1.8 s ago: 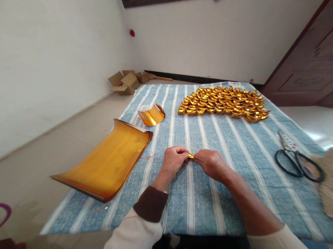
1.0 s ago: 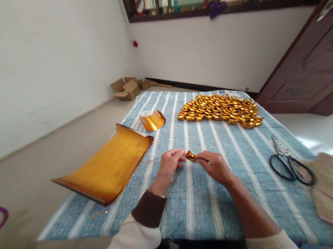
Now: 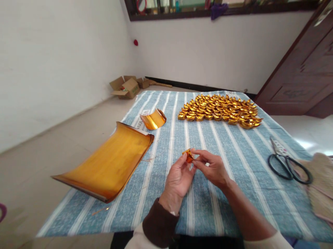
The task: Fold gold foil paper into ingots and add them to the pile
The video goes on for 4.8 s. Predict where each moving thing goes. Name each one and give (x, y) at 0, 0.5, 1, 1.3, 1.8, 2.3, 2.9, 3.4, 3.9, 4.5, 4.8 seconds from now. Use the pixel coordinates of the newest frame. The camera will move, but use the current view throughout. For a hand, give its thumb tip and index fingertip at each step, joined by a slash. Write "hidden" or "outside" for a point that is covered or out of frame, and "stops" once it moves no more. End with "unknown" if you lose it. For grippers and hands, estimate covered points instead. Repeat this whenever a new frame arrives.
small folded gold foil ingot: (188, 156) (188, 155) (188, 155) (188, 155) (188, 156) (188, 156) (188, 156) (189, 156) (190, 157) (194, 162) (193, 162)
left hand: (187, 154)/(189, 151) (188, 154)/(189, 150) (187, 153)/(189, 149) (187, 154)/(189, 148) (187, 154)/(190, 150) (187, 155)/(190, 150) (187, 155)/(189, 149) (189, 154)/(190, 151) (189, 155)/(190, 153) (194, 157)/(194, 155) (193, 157)/(193, 155)

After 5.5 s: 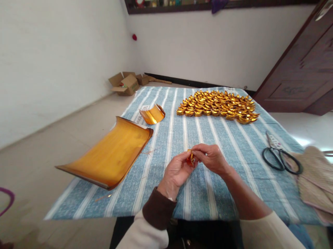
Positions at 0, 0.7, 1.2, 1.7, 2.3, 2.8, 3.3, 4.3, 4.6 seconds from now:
small folded gold foil ingot: (191, 157) (195, 157) (194, 166) (192, 172) (179, 178) (177, 177) (177, 175) (180, 161) (182, 157)
left hand: (192, 152)/(191, 151) (197, 159)/(200, 156) (195, 172)/(199, 173) (189, 178)/(195, 176) (171, 181)/(176, 180) (179, 180)/(182, 177) (181, 177)/(183, 180) (184, 166)/(185, 173) (184, 160)/(186, 169)
right hand: (193, 151)/(190, 155) (207, 158)/(204, 164) (201, 168)/(198, 169) (198, 175)/(195, 175) (189, 190)/(182, 192) (185, 190)/(177, 191) (184, 184)/(182, 189) (182, 163)/(185, 171) (184, 158)/(185, 165)

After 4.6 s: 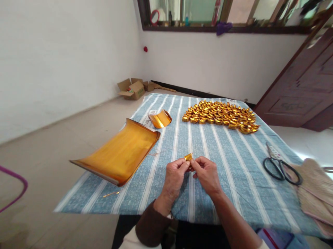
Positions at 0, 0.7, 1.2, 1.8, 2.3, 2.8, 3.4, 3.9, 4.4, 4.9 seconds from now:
left hand: (191, 162)/(192, 170) (189, 163)/(192, 171) (189, 164)/(193, 171) (190, 165)/(193, 171) (191, 165)/(192, 172) (188, 162)/(191, 166) (187, 161)/(189, 161) (187, 162)/(190, 160) (187, 163)/(191, 162) (185, 162)/(187, 159)

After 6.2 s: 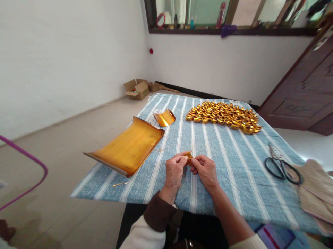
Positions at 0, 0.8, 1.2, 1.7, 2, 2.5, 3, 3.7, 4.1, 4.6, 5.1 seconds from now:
small folded gold foil ingot: (188, 158) (190, 158) (192, 161) (196, 166) (198, 165) (197, 164) (200, 163) (199, 159) (189, 158) (198, 158) (194, 145)
left hand: (187, 157)/(191, 157) (190, 157)/(191, 158) (192, 161)/(194, 161) (199, 165)/(201, 166) (201, 165)/(202, 164) (198, 162)/(197, 164) (197, 162)/(195, 162) (198, 159)/(199, 159) (192, 156)/(190, 157) (199, 157)/(199, 159) (193, 145)/(199, 148)
right hand: (191, 158)/(192, 163) (192, 160)/(195, 161) (194, 158)/(193, 160) (197, 158)/(197, 164) (200, 157)/(198, 163) (199, 155)/(196, 164) (205, 154)/(201, 164) (210, 155)/(208, 167) (211, 156)/(207, 168) (211, 152)/(208, 163) (196, 140)/(196, 147)

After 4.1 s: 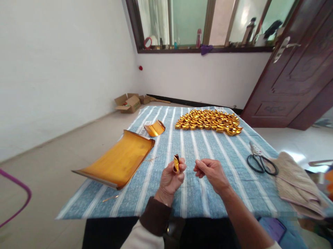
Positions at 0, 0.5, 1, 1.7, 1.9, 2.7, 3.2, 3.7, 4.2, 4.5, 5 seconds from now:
small folded gold foil ingot: (176, 164) (184, 162) (182, 152) (183, 154) (183, 155) (183, 157) (183, 159) (183, 153) stops
left hand: (179, 161)/(178, 163) (184, 161)/(186, 163) (182, 152)/(187, 154) (182, 152)/(185, 156) (181, 153)/(184, 157) (181, 156)/(183, 160) (182, 157)/(183, 161) (183, 152)/(185, 154) stops
right hand: (195, 159)/(194, 171) (194, 156)/(193, 166) (184, 147)/(184, 153) (184, 151)/(184, 156) (184, 152)/(184, 157) (184, 152)/(185, 158) (183, 152)/(186, 158) (185, 145)/(187, 155) (184, 146)/(186, 155) stops

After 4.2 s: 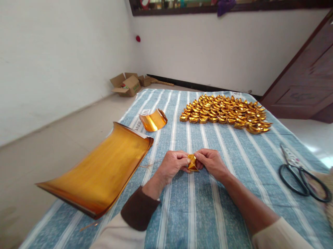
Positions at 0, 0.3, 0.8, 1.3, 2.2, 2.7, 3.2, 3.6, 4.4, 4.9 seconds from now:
small folded gold foil ingot: (192, 163) (192, 163) (192, 162) (190, 158) (187, 151) (187, 152) stops
left hand: (193, 162)/(194, 164) (194, 162)/(194, 164) (195, 162)/(193, 165) (193, 157)/(192, 159) (187, 151)/(188, 151) (187, 153)/(187, 154) (188, 153)/(186, 155) (187, 154)/(187, 154) stops
right hand: (193, 153)/(195, 163) (193, 154)/(196, 164) (192, 155)/(196, 164) (192, 152)/(194, 163) (186, 159)/(188, 164) (186, 160)/(187, 164) (186, 161)/(185, 163) (188, 162)/(186, 165) (190, 161)/(184, 156) (190, 159)/(186, 157)

